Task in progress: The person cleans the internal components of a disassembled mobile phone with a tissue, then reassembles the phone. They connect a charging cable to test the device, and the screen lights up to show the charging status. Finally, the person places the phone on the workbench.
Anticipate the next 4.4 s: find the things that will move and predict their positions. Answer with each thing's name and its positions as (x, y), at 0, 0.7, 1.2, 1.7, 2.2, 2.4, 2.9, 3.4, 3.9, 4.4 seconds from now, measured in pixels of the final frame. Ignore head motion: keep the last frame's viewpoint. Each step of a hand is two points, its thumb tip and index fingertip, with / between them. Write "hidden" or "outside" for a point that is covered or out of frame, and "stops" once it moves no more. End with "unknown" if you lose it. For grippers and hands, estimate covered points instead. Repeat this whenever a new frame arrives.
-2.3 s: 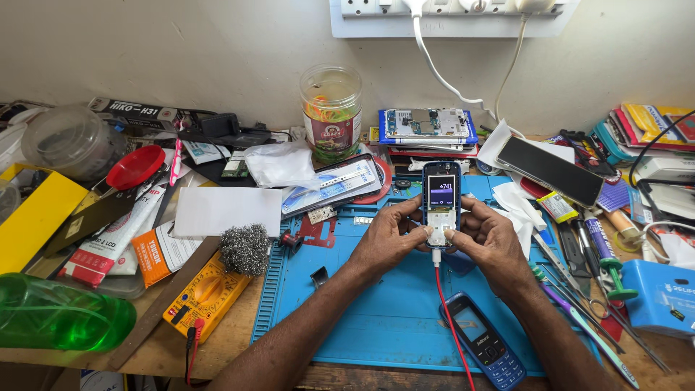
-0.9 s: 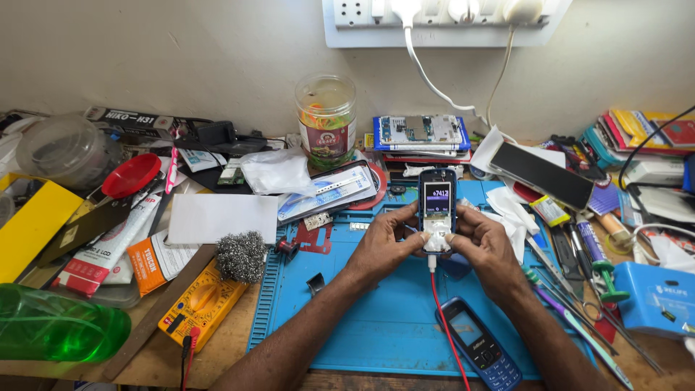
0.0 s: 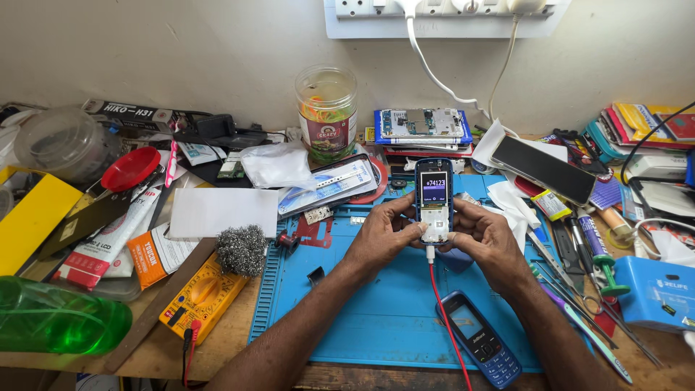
feature phone body with screen: (433, 201) (433, 201) (439, 205) (438, 206) (428, 204) (406, 188) (373, 171) (413, 203) (425, 218) (427, 210)
blue phone front cover with keypad: (478, 339) (478, 339) (478, 339) (478, 339) (478, 339) (478, 339) (478, 339) (478, 339) (506, 317) (436, 217)
red charging cable with white plug: (443, 311) (442, 308) (442, 314) (443, 314) (446, 310) (453, 290) (449, 323) outside hidden hidden
left hand: (427, 228)/(431, 195) (427, 227)/(431, 193) (431, 230)/(436, 197) (430, 231)/(435, 195) (426, 220)/(428, 199) (411, 198)/(407, 182) (388, 171)/(386, 163) (413, 200)/(416, 189) (388, 196)/(432, 194) (378, 202)/(427, 185)
right hand: (447, 237)/(439, 202) (444, 236)/(437, 202) (455, 229)/(444, 208) (452, 230)/(445, 209) (455, 223)/(445, 209) (439, 227)/(435, 242) (412, 262)/(419, 288) outside/(617, 380) (495, 337)/(522, 295) (432, 241)/(454, 209)

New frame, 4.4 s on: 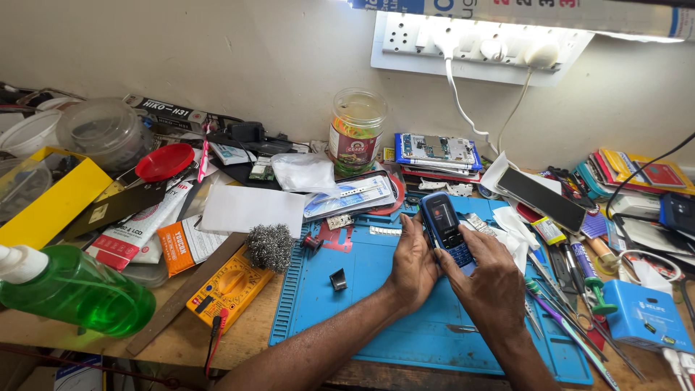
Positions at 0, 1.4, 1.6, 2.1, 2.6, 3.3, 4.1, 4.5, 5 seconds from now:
feature phone body with screen: (440, 226) (470, 241) (472, 243) (456, 246) (474, 257) (477, 257) (483, 246) (481, 238) (475, 248)
blue phone front cover with keypad: (448, 232) (473, 238) (475, 240) (456, 246) (476, 255) (479, 255) (484, 242) (483, 234) (476, 245)
left hand: (397, 214)/(440, 204) (457, 241)/(463, 229) (457, 241)/(465, 230) (446, 232)/(441, 223) (463, 263)/(470, 247) (465, 258)/(471, 247) (464, 253)/(471, 228) (449, 230)/(452, 213) (456, 247)/(463, 233)
right hand: (441, 255)/(462, 228) (469, 255)/(474, 233) (472, 258)/(478, 238) (468, 287)/(464, 263) (479, 270)/(486, 247) (476, 270)/(486, 247) (489, 263)/(498, 236) (490, 259)/(505, 230) (492, 269)/(505, 242)

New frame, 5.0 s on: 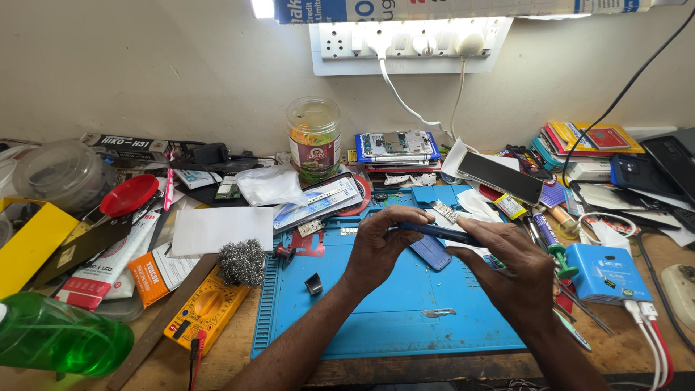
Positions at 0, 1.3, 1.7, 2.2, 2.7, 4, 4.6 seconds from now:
feature phone body with screen: (437, 234) (384, 280) (397, 293) stops
left hand: (421, 235)/(424, 221) (374, 297)/(370, 265) (384, 317)/(383, 273) (380, 319)/(379, 273) (335, 314)/(322, 271) (306, 258)/(289, 227) (306, 229)/(306, 203)
right hand: (457, 251)/(462, 223) (442, 276)/(444, 252) (514, 247)/(512, 238) (571, 237)/(565, 223) (564, 255)/(560, 240) (473, 239)/(462, 219) (553, 189)/(537, 178)

